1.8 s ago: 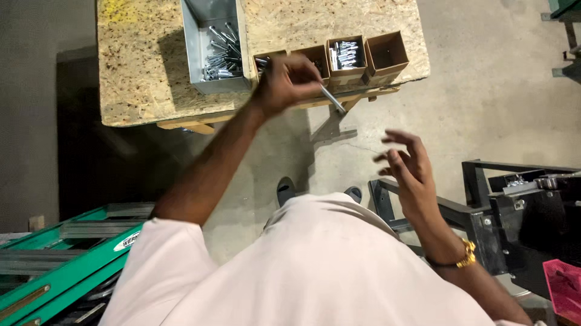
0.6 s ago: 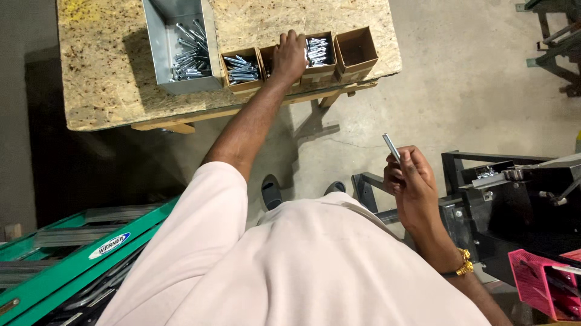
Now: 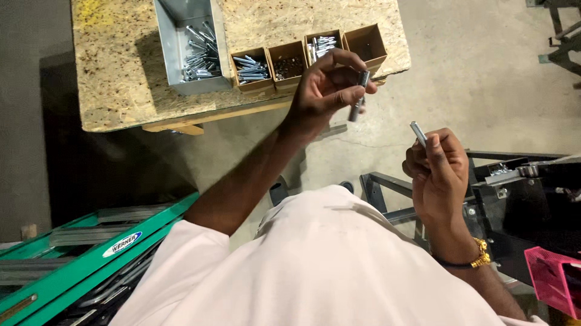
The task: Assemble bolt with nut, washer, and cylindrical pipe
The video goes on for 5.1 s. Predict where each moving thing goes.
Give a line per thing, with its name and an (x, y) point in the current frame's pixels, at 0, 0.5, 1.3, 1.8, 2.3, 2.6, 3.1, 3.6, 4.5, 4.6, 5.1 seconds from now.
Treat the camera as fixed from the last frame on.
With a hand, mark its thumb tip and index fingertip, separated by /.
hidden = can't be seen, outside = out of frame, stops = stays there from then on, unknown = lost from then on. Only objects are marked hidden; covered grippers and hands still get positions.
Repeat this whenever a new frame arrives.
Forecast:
steel bolt: (420, 136) (399, 144) (403, 152) (414, 152) (419, 157) (425, 160) (434, 165) (477, 179) (483, 168) (479, 167) (429, 139)
cylindrical metal sleeve: (359, 96) (353, 104) (381, 138) (398, 139) (402, 141) (417, 150) (435, 161) (476, 177) (482, 167) (478, 166) (428, 139)
left hand: (360, 96)/(361, 72) (352, 108)/(356, 79) (396, 147)/(401, 145) (417, 152)/(419, 144) (420, 155)/(422, 147) (424, 180)/(429, 164) (379, 68)/(379, 68) (344, 57)/(349, 58) (352, 55)/(350, 63) (350, 56)/(346, 62) (408, 127)/(416, 123)
right hand: (433, 137)/(424, 154) (413, 144)/(400, 152) (414, 152)/(407, 159) (421, 156)/(415, 165) (428, 156)/(423, 165) (450, 147)/(413, 146) (453, 148)/(428, 162) (488, 177)/(474, 198) (494, 165)/(489, 191) (490, 165)/(470, 177) (442, 137)/(424, 128)

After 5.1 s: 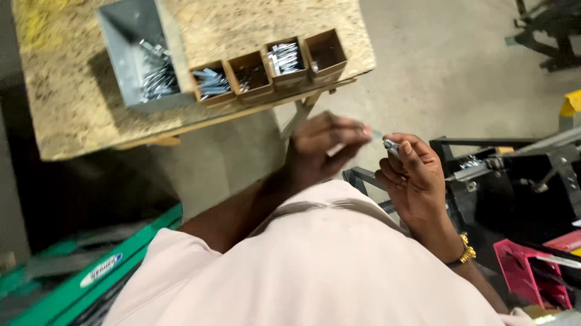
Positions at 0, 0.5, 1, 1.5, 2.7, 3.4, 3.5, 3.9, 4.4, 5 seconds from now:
steel bolt: (393, 149) (302, 153) (298, 166) (331, 196) (311, 183) (282, 183) (284, 182) (279, 177) (264, 176) (216, 187)
cylindrical metal sleeve: (392, 149) (305, 157) hidden hidden (306, 183) (280, 183) (281, 182) (262, 178) (248, 177) (201, 188)
flat metal washer: (375, 134) (285, 151) (298, 166) (331, 196) (283, 189) (264, 190) (263, 192) (250, 180) (236, 177) (192, 189)
small hex nut: hidden hidden hidden hidden (267, 197) (248, 199) (245, 203) (230, 193) (214, 188) (154, 209)
left hand: (368, 142)/(374, 139) (277, 169)/(287, 160) (257, 174)/(256, 166) (267, 66)/(273, 68) (275, 205)/(268, 197) (256, 209)/(247, 203) (256, 220)/(245, 208) (234, 198)/(228, 181) (216, 195)/(207, 167) (138, 218)/(146, 192)
right hand: (405, 146)/(388, 138) (307, 153)/(291, 144) (304, 168)/(293, 155) (335, 203)/(327, 187) (287, 198)/(288, 175) (280, 179)/(268, 168) (282, 180)/(276, 177) (269, 177)/(267, 173) (256, 175)/(257, 175) (210, 185)/(212, 186)

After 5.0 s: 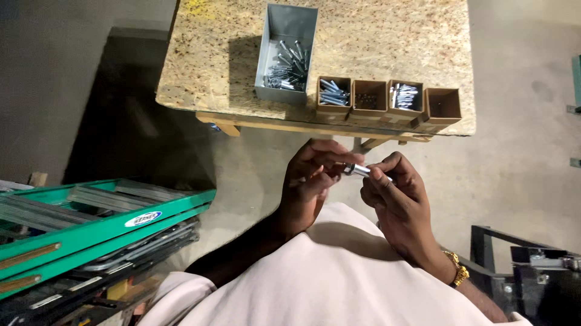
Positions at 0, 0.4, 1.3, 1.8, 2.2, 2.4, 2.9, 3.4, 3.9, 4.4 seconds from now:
steel bolt: (378, 175) (347, 177) (370, 191) (395, 209) (403, 221) (405, 222) (394, 218) (385, 212) (375, 196) (348, 168)
cylindrical metal sleeve: (362, 170) (333, 172) (356, 186) (383, 206) (390, 216) (393, 218) (382, 214) (372, 209) (363, 190) (332, 163)
flat metal washer: (352, 168) (324, 169) (347, 181) (373, 202) (380, 212) (383, 214) (372, 210) (362, 204) (353, 186) (323, 160)
small hex nut: (348, 168) (316, 168) (342, 181) (370, 204) (379, 215) (382, 217) (371, 216) (360, 208) (350, 186) hidden
left hand: (335, 170)/(342, 153) (305, 169)/(311, 148) (343, 186)/(332, 160) (367, 207)/(358, 182) (382, 219)/(365, 195) (382, 224)/(365, 193) (369, 222)/(351, 205) (358, 212)/(343, 193) (345, 190)/(331, 168) (322, 167)/(321, 150)
right hand: (373, 171)/(372, 172) (344, 171)/(341, 175) (369, 186)/(366, 189) (397, 206)/(393, 210) (406, 219)/(404, 221) (408, 220)/(406, 223) (398, 216)/(396, 218) (387, 210)/(387, 212) (376, 193)/(379, 193) (346, 164)/(346, 165)

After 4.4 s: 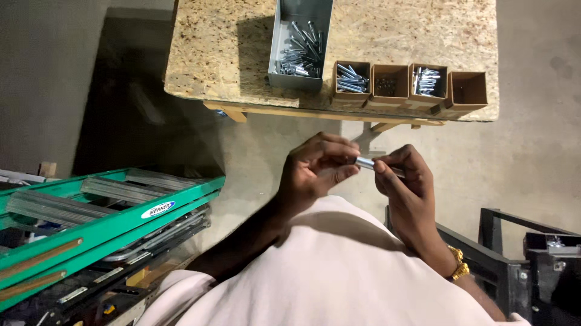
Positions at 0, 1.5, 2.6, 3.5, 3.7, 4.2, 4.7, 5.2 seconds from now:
steel bolt: hidden hidden (468, 164) (497, 189) (510, 184) (484, 182) (490, 198) (536, 233)
cylindrical metal sleeve: hidden hidden hidden (436, 83) (446, 94) (495, 150) (490, 199) (535, 234)
left hand: (357, 169)/(356, 151) (336, 76)/(341, 78) (448, 110)/(447, 98) (450, 82)/(451, 77) (494, 128)/(509, 127) (510, 179)/(539, 150) (526, 168)/(541, 153) (452, 95)/(457, 97)
right hand: (379, 163)/(378, 164) (465, 193)/(459, 185) (478, 170)/(470, 191) (507, 197)/(481, 207) (524, 193)/(486, 192) (499, 188)/(474, 188) (507, 192)/(489, 196) (554, 239)/(525, 239)

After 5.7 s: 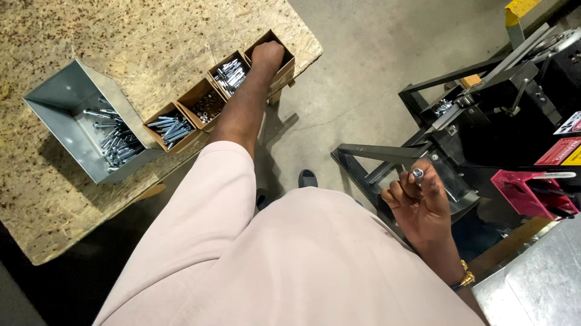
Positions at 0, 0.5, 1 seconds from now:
left hand: (271, 56)/(276, 60) (272, 67)/(273, 66) (294, 34)/(296, 42)

